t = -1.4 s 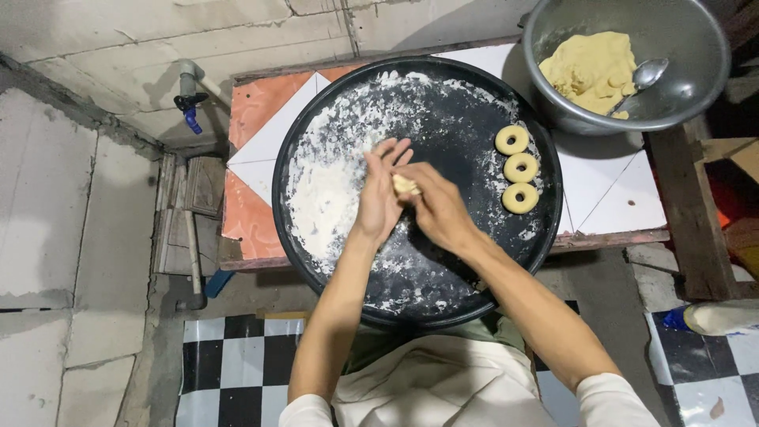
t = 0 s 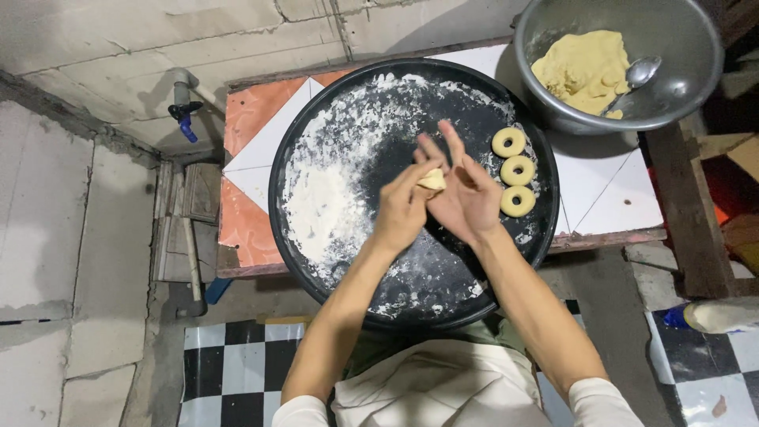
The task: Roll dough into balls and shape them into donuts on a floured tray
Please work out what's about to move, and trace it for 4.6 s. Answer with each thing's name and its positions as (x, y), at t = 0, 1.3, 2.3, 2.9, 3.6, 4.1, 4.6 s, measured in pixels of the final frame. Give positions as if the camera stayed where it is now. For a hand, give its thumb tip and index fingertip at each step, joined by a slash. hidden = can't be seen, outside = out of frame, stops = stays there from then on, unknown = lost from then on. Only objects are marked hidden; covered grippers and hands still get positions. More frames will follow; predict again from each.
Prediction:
small piece of yellow dough: (433, 180) (422, 179) hidden hidden (454, 225) (455, 232) hidden
left hand: (432, 189)/(442, 164) (361, 161)/(401, 151) (427, 194)/(425, 121) (437, 230)/(406, 137) (481, 276)/(438, 178) (491, 261)/(440, 177) (406, 202)/(401, 139)
right hand: (466, 159)/(439, 126) (412, 181)/(402, 183) (439, 213)/(451, 144) (457, 195)/(468, 139) (496, 143)/(503, 96) (505, 183)/(492, 129) (439, 208)/(432, 140)

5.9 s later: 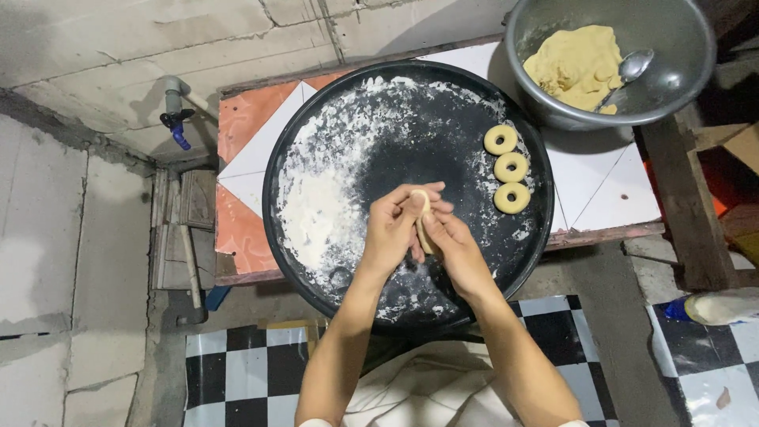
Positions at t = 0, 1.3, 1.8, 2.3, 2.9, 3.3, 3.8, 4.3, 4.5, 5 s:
small piece of yellow dough: (422, 219) (411, 208) (390, 213) (396, 198) (383, 208) (412, 196) (400, 202) (387, 205) (403, 201) (365, 194)
left hand: (421, 191)/(436, 198) (401, 189)/(416, 178) (350, 169)/(372, 159) (377, 178)/(397, 163) (382, 195)/(394, 190) (405, 199)/(422, 182) (395, 186)/(397, 172) (354, 177)/(376, 169) (393, 197)/(403, 173) (362, 187)/(373, 183)
right hand: (425, 214)/(407, 226) (418, 218)/(414, 236) (409, 255)/(419, 209) (405, 230)/(395, 213) (400, 219)/(417, 190) (410, 197)/(397, 210) (403, 219)/(404, 181) (400, 228)/(412, 189) (405, 217)/(422, 177) (418, 199)/(414, 187)

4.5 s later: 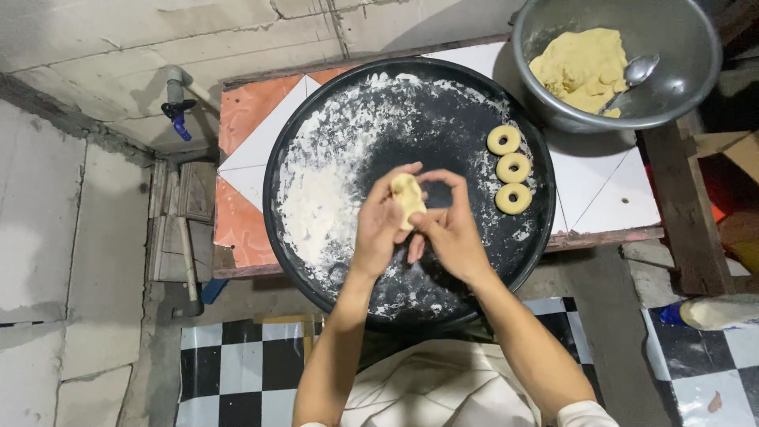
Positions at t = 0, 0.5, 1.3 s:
small piece of yellow dough: (408, 199) (369, 192) (364, 208)
left hand: (398, 195)/(408, 171) (366, 184)/(377, 180) (342, 187)/(370, 206)
right hand: (409, 215)/(427, 176) (422, 198)/(418, 186) (421, 197)/(414, 191)

